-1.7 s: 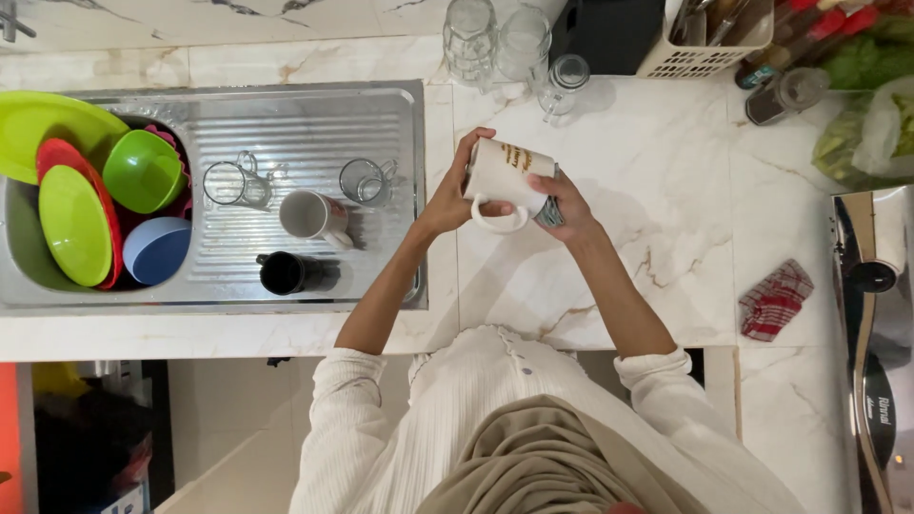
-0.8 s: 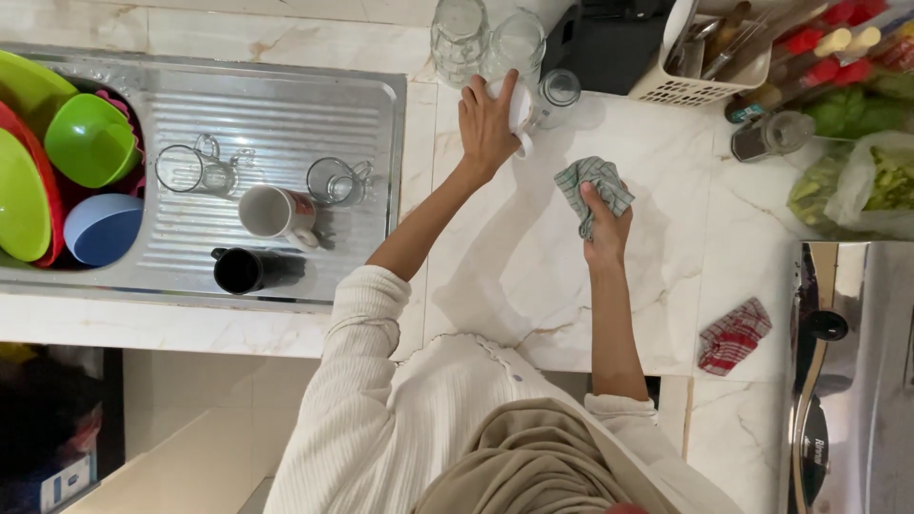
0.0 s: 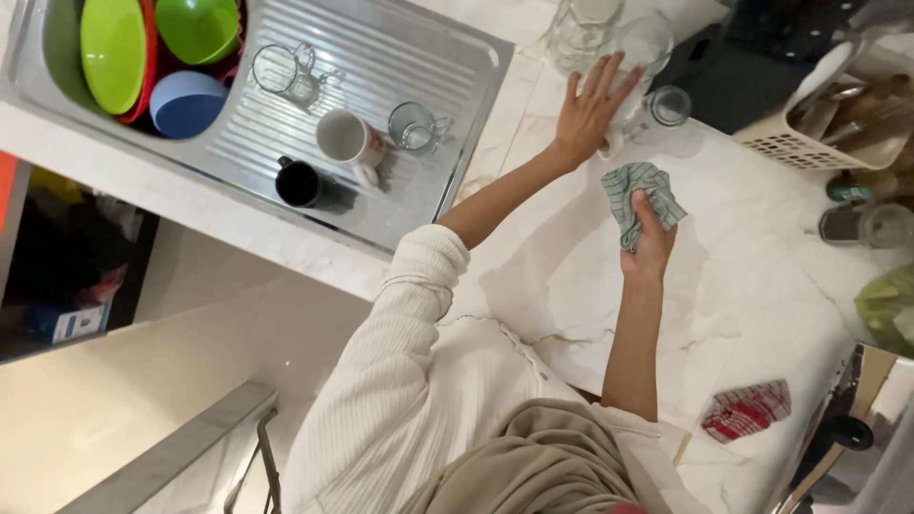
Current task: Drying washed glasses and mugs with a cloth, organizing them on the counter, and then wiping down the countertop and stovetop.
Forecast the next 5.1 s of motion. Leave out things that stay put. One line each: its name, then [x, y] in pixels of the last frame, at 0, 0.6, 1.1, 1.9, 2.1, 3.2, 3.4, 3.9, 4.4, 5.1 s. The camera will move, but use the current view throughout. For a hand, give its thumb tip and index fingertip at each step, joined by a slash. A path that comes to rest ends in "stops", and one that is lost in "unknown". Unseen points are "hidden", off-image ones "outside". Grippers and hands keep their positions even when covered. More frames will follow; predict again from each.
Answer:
white mug with red print: [617, 103] [577, 100] stops
small clear glass mug: [414, 128] [412, 112] [456, 124] [464, 178] [454, 171] [473, 181] [467, 171] [489, 169] [466, 174] [494, 96]
green checked cloth: [641, 200] [518, 142] [479, 115] [504, 135] [529, 128] [487, 217] [517, 185] [542, 181] [531, 189] [584, 189]
left hand: [598, 139]/[639, 63] [423, 127]/[424, 118] [471, 141]/[481, 118] [446, 129]/[457, 144] [451, 132]/[494, 150] [466, 192]/[503, 164] [480, 173]/[505, 148] [490, 183]/[519, 129] [498, 197]/[493, 140] [519, 132]/[510, 68]
right hand: [636, 194]/[646, 179] [515, 142]/[524, 119] [465, 122]/[478, 104] [520, 131]/[510, 112] [536, 121]/[546, 107] [493, 209]/[478, 183] [497, 189]/[504, 163] [523, 182]/[530, 170] [524, 191]/[512, 165] [567, 186]/[594, 175]

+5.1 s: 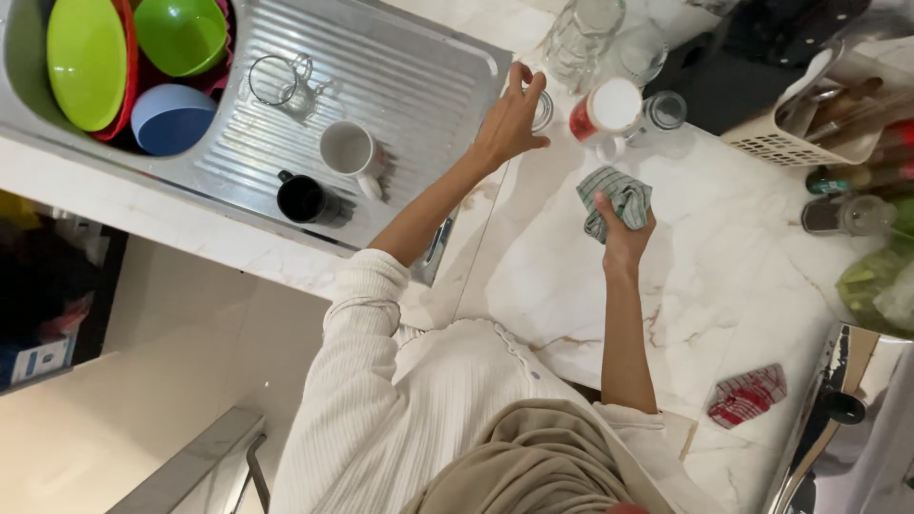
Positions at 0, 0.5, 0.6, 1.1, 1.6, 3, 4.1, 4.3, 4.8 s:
white mug with red print: [353, 151] [353, 151] [353, 151] [353, 151] [394, 142] [613, 138] [548, 214] [518, 200] [379, 247]
small clear glass mug: [536, 111] [566, 100] [565, 99] [541, 97] stops
green checked cloth: [614, 198] [615, 203] [613, 201] [575, 186] [477, 161] [605, 183] [611, 179] [605, 183] [429, 223]
left hand: [547, 144]/[541, 83] [564, 138]/[567, 70] [564, 139]/[567, 69] [474, 132]/[435, 82] [412, 158]/[404, 156] [537, 151]/[560, 147] [512, 164]/[527, 163] [471, 164]/[504, 167] [372, 197]/[410, 189]
right hand: [599, 196]/[623, 184] [600, 200]/[620, 190] [596, 199]/[617, 188] [564, 188]/[580, 170] [448, 171]/[479, 127] [560, 187]/[610, 146] [584, 167]/[583, 149] [579, 159]/[595, 150] [412, 247]/[432, 204]

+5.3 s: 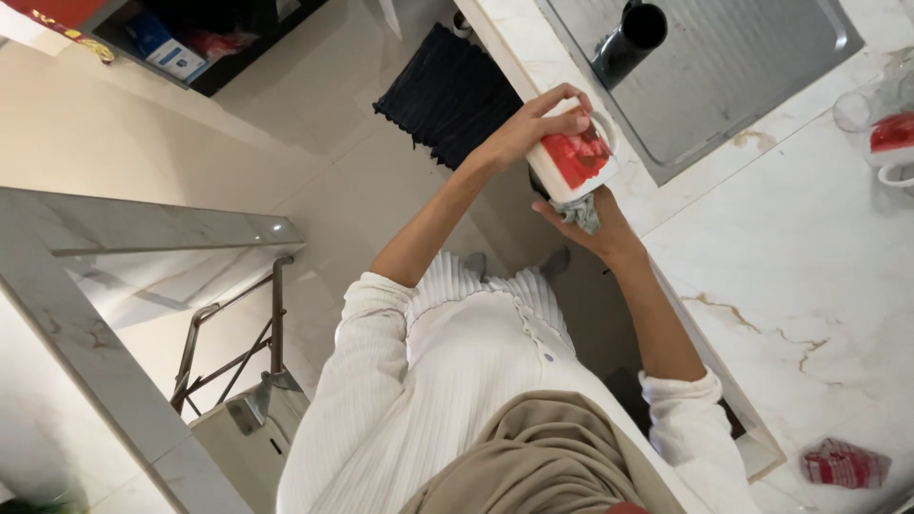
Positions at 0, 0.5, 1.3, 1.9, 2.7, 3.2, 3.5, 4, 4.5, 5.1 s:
white mug with red print: [570, 154] [569, 140] [575, 117] [611, 152] [730, 205] [827, 235] [891, 263] [876, 253] [898, 255] [898, 255]
black mug: [636, 37] [636, 37] [636, 37] [636, 37] [636, 37] [636, 37] [636, 37] [636, 37] [636, 37] [641, 101]
green checked cloth: [578, 211] [571, 205] [624, 159] [660, 217] [839, 284] [872, 335] [874, 372] [888, 366] [870, 289] [747, 159]
left hand: [583, 121]/[587, 114] [566, 100]/[573, 96] [544, 126]/[552, 41] [617, 170]/[651, 83] [842, 242]/[854, 167] outside outside outside [786, 168]/[814, 102] [613, 123]/[602, 108]
right hand: [539, 212]/[557, 170] [547, 199]/[547, 165] [568, 162]/[582, 117] [613, 204]/[622, 173] [844, 255]/[837, 244] [888, 332]/[889, 337] [892, 370]/[889, 373] [906, 362]/[906, 361] [902, 294]/[902, 269] [742, 149]/[763, 122]

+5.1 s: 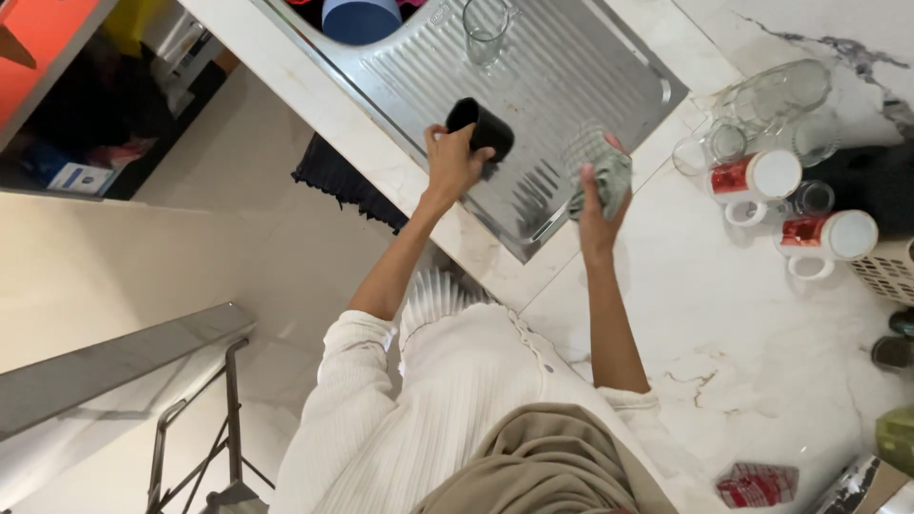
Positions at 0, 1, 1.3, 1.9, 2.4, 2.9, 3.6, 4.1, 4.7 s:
black mug: [481, 131] [438, 91] [451, 64] [412, 110] [418, 124] [387, 119] [411, 132] [447, 157] [639, 209]
green checked cloth: [597, 171] [466, 92] [469, 106] [475, 86] [489, 118] [428, 166] [426, 185] [457, 206] [605, 270]
left hand: [491, 151]/[478, 138] [460, 120]/[469, 104] [425, 76]/[452, 82] [398, 61]/[428, 69] [436, 135]/[466, 119] [413, 160]/[417, 86] [399, 130]/[436, 112] [436, 163]/[478, 143] [641, 187]/[666, 173]
right hand: [586, 164]/[606, 137] [442, 86]/[451, 54] [416, 111]/[429, 88] [456, 66]/[461, 54] [471, 101]/[497, 79] [420, 169]/[422, 127] [446, 187]/[427, 163] [441, 197]/[449, 178] [625, 235]/[610, 226]

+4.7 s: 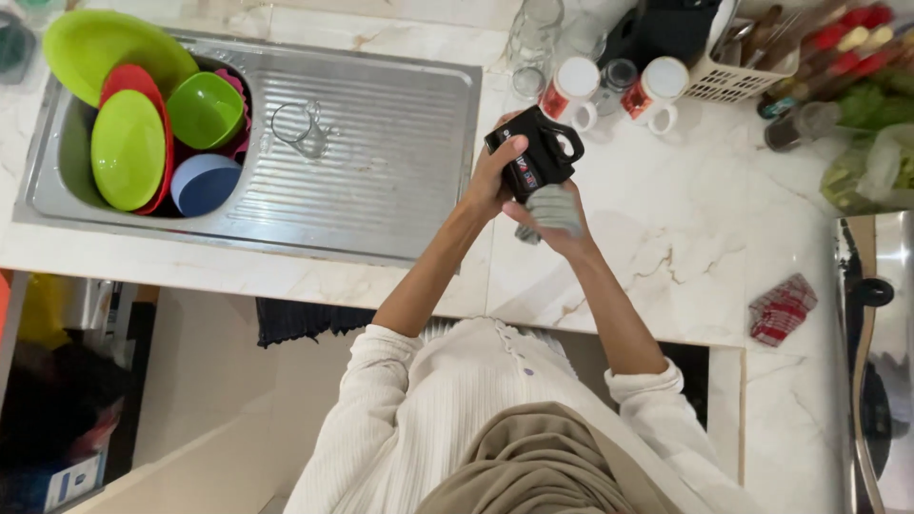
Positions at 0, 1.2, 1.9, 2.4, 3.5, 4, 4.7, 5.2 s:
clear glass mug: [299, 128] [299, 128] [299, 128] [299, 128] [299, 128] [333, 140] [338, 132] [330, 129]
black mug: [531, 153] [613, 98] [619, 101] [621, 102] [633, 117] stops
green checked cloth: [551, 211] [711, 162] [701, 164] [698, 160] [668, 168] [531, 145] [332, 160] [332, 145]
left hand: [521, 138]/[531, 114] [654, 92]/[627, 59] [643, 110]/[638, 56] [641, 114]/[643, 58] [632, 129]/[634, 80] [349, 146]/[341, 140] [335, 158]/[323, 136] [301, 146]/[311, 126]
right hand: [542, 176]/[528, 179] [701, 161]/[704, 150] [692, 164]/[693, 152] [692, 158]/[691, 144] [660, 163]/[658, 147] [537, 127]/[522, 113] [311, 159]/[305, 140] [317, 155]/[319, 125]

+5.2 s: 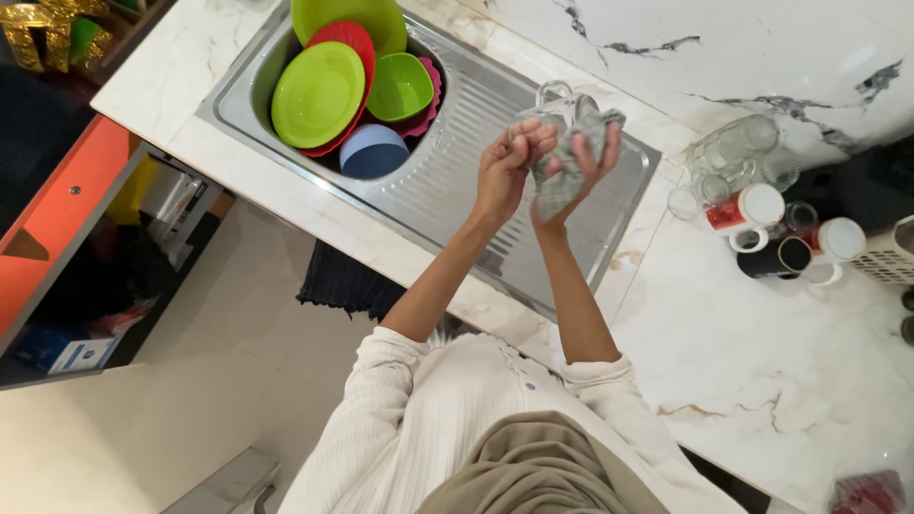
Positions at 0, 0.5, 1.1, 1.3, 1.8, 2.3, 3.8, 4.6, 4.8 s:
clear glass mug: [546, 131] [541, 182] [554, 188] [554, 189] [600, 238] [728, 277] [819, 240] [881, 93] [880, 96]
green checked cloth: [574, 150] [582, 141] [619, 166] [612, 175] [611, 257] [735, 300] [816, 313] [835, 292] [835, 292]
left hand: [520, 136]/[537, 123] [528, 132]/[529, 152] [539, 190]/[570, 182] [550, 220]/[574, 169] [584, 257]/[642, 216] [709, 289]/[777, 269] [822, 272]/[824, 223] [886, 117]/[909, 62] [881, 121]/[900, 65]
right hand: [556, 153]/[572, 129] [571, 125]/[562, 103] [601, 152]/[625, 120] [574, 185]/[611, 136] [579, 282]/[579, 245] [705, 306]/[709, 267] [819, 306]/[795, 290] [833, 267]/[862, 237] [839, 264]/[861, 239]

